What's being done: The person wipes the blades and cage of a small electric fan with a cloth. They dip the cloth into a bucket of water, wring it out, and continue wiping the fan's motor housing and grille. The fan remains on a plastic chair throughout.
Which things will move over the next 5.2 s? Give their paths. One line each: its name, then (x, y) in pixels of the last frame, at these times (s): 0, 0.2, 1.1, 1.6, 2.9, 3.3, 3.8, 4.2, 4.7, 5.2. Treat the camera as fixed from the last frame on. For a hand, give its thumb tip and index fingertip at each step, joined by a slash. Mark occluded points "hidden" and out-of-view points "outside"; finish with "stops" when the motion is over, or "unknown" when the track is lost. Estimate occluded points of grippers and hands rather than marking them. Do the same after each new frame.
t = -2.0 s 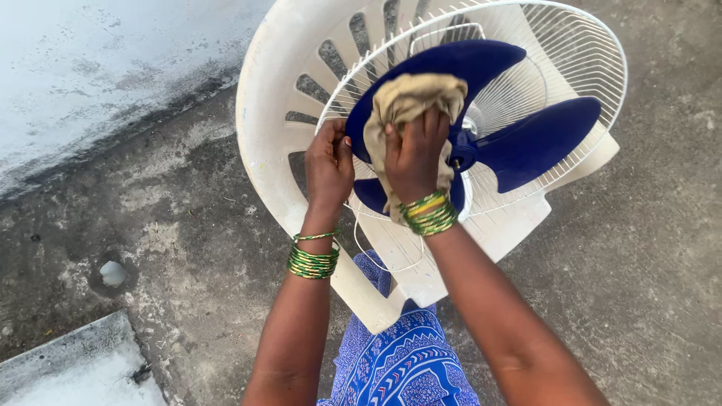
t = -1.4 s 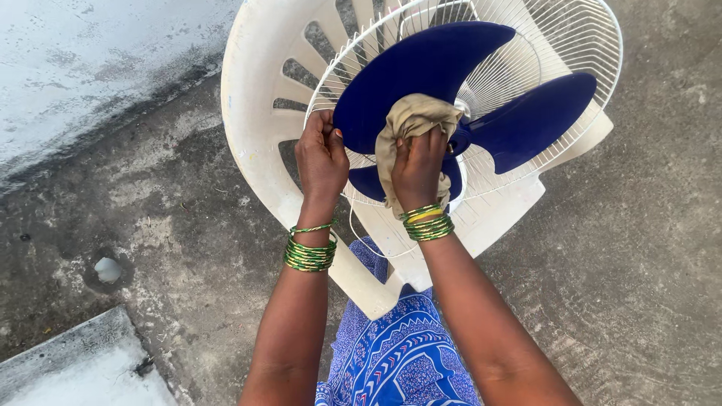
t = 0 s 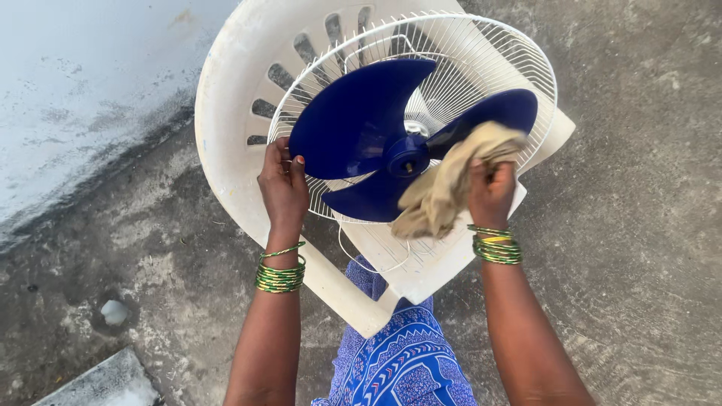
beige cloth: (453, 175) (472, 137) (428, 203) (400, 237) (403, 226) (414, 237) (459, 252) (470, 287) (452, 311) (595, 335)
left hand: (299, 156)/(293, 143) (304, 153)/(298, 140) (302, 148)/(297, 134) (302, 150)/(294, 136) (321, 195)/(323, 198) (317, 197)/(319, 194) (396, 276)/(388, 246) (415, 293)/(413, 288) (432, 299)/(433, 290) (631, 314)/(625, 305)
right hand: (470, 163)/(476, 156) (472, 123)/(498, 107) (430, 196)/(448, 189) (399, 243)/(406, 230) (401, 241)/(399, 235) (428, 244)/(431, 235) (480, 269)/(473, 242) (531, 269)/(507, 275) (510, 310)/(526, 302) (597, 333)/(609, 309)

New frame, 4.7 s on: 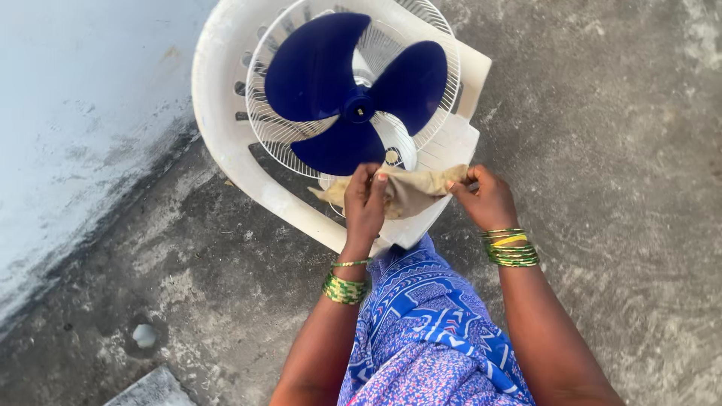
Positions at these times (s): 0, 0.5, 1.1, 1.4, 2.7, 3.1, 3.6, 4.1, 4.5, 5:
beige cloth: (404, 191) (502, 172) outside outside outside outside outside outside outside outside
left hand: (382, 175)/(384, 173) (505, 134)/(504, 134) (698, 143)/outside outside outside outside outside outside outside outside
right hand: (449, 183)/(461, 177) (512, 181)/(517, 162) outside outside outside outside outside outside outside outside

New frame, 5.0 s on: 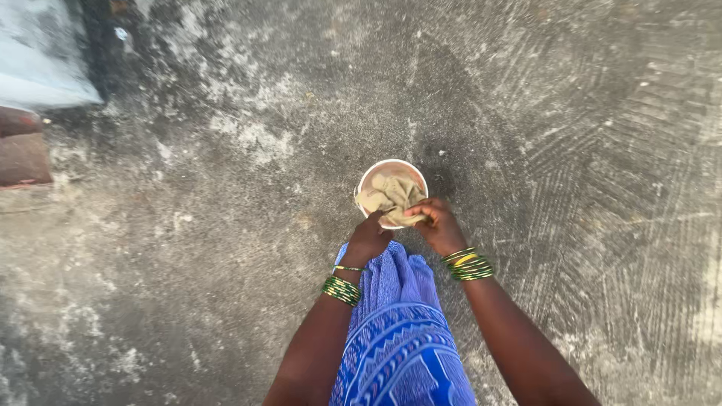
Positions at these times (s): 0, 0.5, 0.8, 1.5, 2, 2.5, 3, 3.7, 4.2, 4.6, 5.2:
beige cloth: (391, 197) (394, 190) (395, 188) (399, 203) (403, 219) (400, 195) (411, 207) (404, 195) (404, 218) (426, 266) (410, 218)
left hand: (390, 233)/(382, 211) (389, 210)/(387, 191) (388, 198)/(387, 189) (393, 190)/(385, 194) (390, 194)/(394, 196) (412, 198)/(406, 203) (375, 192)/(400, 184) (407, 185)/(393, 174) (409, 171)/(404, 168) (375, 205)/(419, 214) (424, 197)/(420, 170)
right hand: (417, 225)/(408, 213) (395, 206)/(394, 194) (391, 195)/(392, 191) (395, 206)/(400, 196) (418, 241)/(411, 232) (417, 197)/(411, 199) (435, 205)/(416, 198) (386, 219)/(410, 198) (403, 220)/(396, 212) (471, 263)/(408, 247) (385, 240)/(401, 213)

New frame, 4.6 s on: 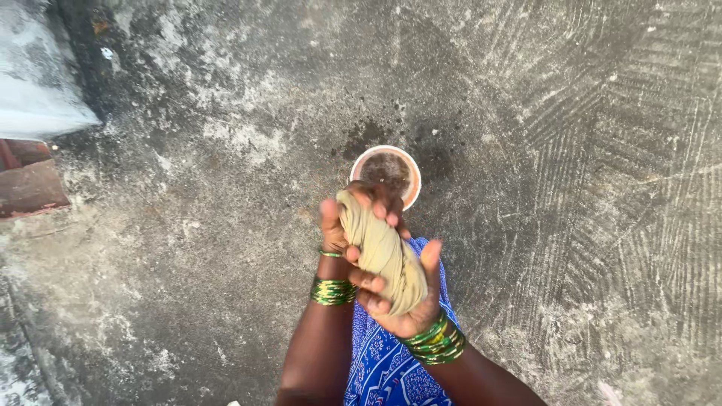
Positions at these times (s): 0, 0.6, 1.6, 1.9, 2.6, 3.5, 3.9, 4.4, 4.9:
beige cloth: (381, 251) (385, 202) (385, 212) (396, 322) (383, 236) (387, 179) (356, 176) (312, 222) (297, 216)
left hand: (326, 196)/(369, 200) (393, 180)/(386, 153) (363, 147)/(369, 126) (290, 235)/(405, 212) (410, 243)/(395, 245) (392, 187)/(384, 179) (379, 192)/(341, 169) (266, 207)/(279, 179) (284, 234)/(256, 219)
right hand: (427, 244)/(364, 234) (365, 226)/(381, 197) (378, 229)/(370, 201) (473, 322)/(346, 301) (373, 279)/(372, 263) (367, 210)/(374, 196) (348, 216)/(383, 173) (349, 231)/(336, 201) (359, 219)/(341, 198)

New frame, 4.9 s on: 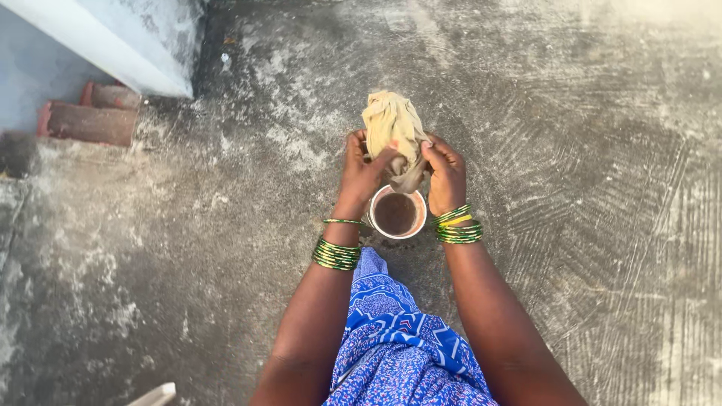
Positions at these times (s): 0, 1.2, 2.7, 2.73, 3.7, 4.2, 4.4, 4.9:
beige cloth: (395, 138) (220, 327) outside outside outside outside outside outside
left hand: (382, 147)/(369, 136) (125, 358)/(118, 367) outside outside outside outside outside outside
right hand: (428, 144)/(421, 135) (239, 263)/(238, 267) outside outside outside outside outside outside

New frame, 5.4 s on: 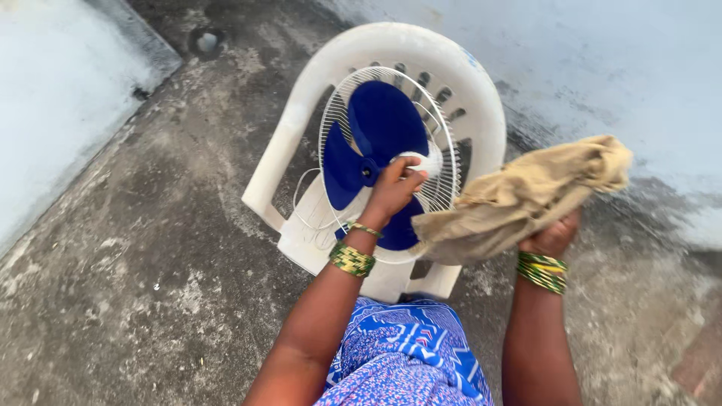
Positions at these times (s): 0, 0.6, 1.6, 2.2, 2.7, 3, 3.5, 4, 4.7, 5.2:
beige cloth: (525, 197) (563, 131) (458, 166) (463, 169) (483, 158) (483, 173) (483, 176) (479, 176) (437, 65) (435, 103)
white electric fan with blue blades: (370, 171) (369, 173) (348, 191) (360, 201) (373, 195) (373, 200) (375, 194) (368, 183) (362, 174) (366, 186)
left hand: (426, 174)/(422, 163) (460, 129)/(422, 115) (315, 175)/(287, 170) (276, 180)/(271, 187) (257, 154)/(263, 162) (263, 157)/(267, 158) (291, 123)/(270, 136) (386, 74)/(324, 109) (384, 89)/(339, 89) (376, 87)/(337, 87)
right hand: (583, 187)/(563, 161) (629, 103)/(603, 85) (434, 138)/(441, 140) (442, 151)/(444, 146) (469, 160)/(474, 152) (466, 173)/(473, 164) (469, 171)/(474, 164) (475, 176)/(479, 164) (442, 61)/(430, 57) (438, 98)/(422, 106)

